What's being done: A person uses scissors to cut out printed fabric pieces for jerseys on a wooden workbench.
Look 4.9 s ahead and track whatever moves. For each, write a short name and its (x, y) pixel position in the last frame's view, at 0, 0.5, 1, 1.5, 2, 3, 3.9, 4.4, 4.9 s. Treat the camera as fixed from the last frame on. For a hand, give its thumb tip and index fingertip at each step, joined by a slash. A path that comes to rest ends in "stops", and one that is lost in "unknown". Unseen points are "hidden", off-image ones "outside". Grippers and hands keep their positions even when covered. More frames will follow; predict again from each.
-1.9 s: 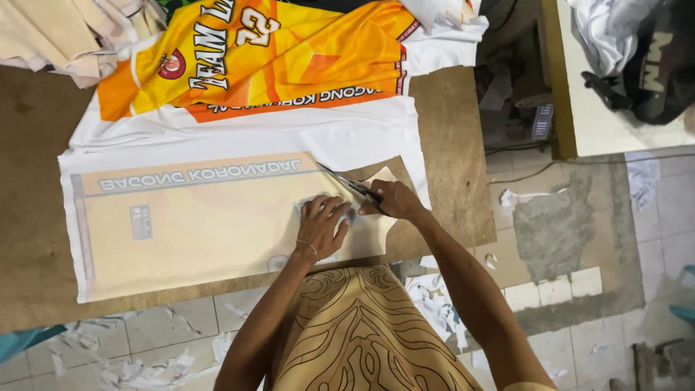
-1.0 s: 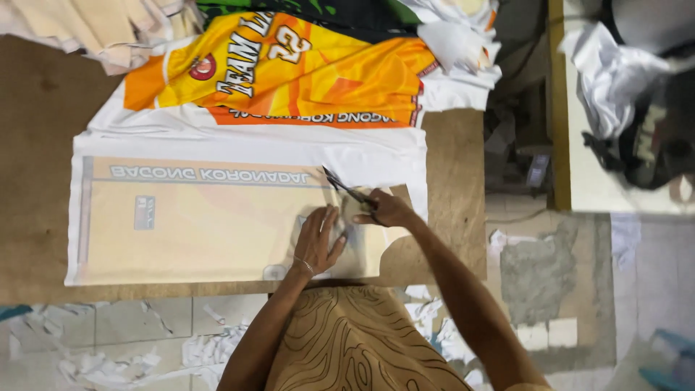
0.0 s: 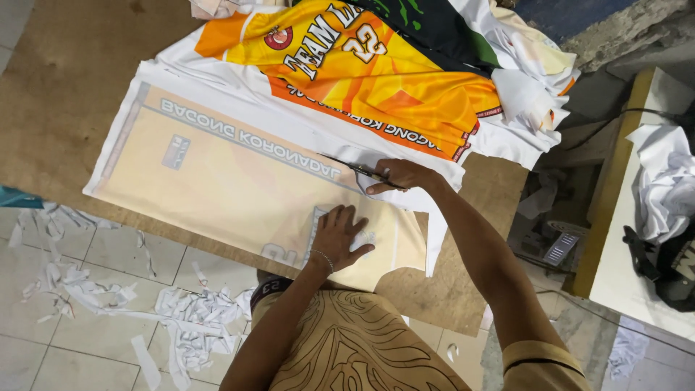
black-handled scissors: (363, 171) (339, 159) (315, 150) (292, 140) (260, 127) (194, 103) (147, 86) (261, 202) (183, 238)
pale peach printed jersey panel: (252, 190) (252, 190) (252, 190) (252, 190) (252, 190) (252, 190) (252, 190) (251, 191) (277, 203)
left hand: (372, 248)/(365, 223) (366, 254)/(367, 216) (357, 257)/(363, 220) (351, 258)/(360, 222) (341, 259)/(354, 225) (173, 222)/(174, 200) (159, 221)/(163, 202) (125, 191)/(127, 171) (124, 198)/(119, 189)
right hand: (368, 194)/(379, 179) (343, 186)/(354, 167) (318, 178)/(331, 157) (294, 170)/(309, 146) (258, 157)/(280, 133) (191, 134)/(217, 111) (143, 115)/(169, 96) (250, 223)/(261, 218) (163, 264)/(186, 253)

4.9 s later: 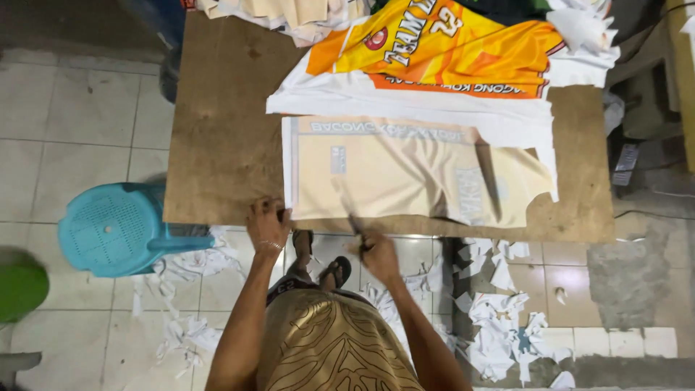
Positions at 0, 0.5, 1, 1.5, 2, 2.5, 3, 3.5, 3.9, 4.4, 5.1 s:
black-handled scissors: (355, 222) (301, 250) (282, 242) (281, 236) (279, 209) (281, 189) (282, 173) (278, 156) (279, 155) (309, 178) (548, 268)
pale peach printed jersey panel: (413, 174) (403, 171) (403, 171) (403, 171) (403, 171) (403, 171) (403, 171) (403, 171) (403, 171) (403, 171) (468, 178)
left hand: (290, 209)/(281, 203) (288, 206)/(279, 206) (285, 212)/(277, 205) (281, 214)/(271, 206) (280, 217)/(268, 207) (280, 216)/(266, 206) (279, 212)/(265, 205) (280, 215)/(268, 207) (276, 218)/(266, 209) (279, 225)/(276, 216) (479, 156)/(478, 147)
right hand: (349, 246)/(360, 235) (291, 264)/(297, 269) (265, 252)/(278, 259) (265, 246)/(280, 255) (269, 213)/(277, 232) (273, 195)/(282, 212) (270, 178)/(283, 193) (268, 159)/(279, 176) (272, 155)/(282, 173) (299, 195)/(314, 194) (528, 265)/(526, 275)

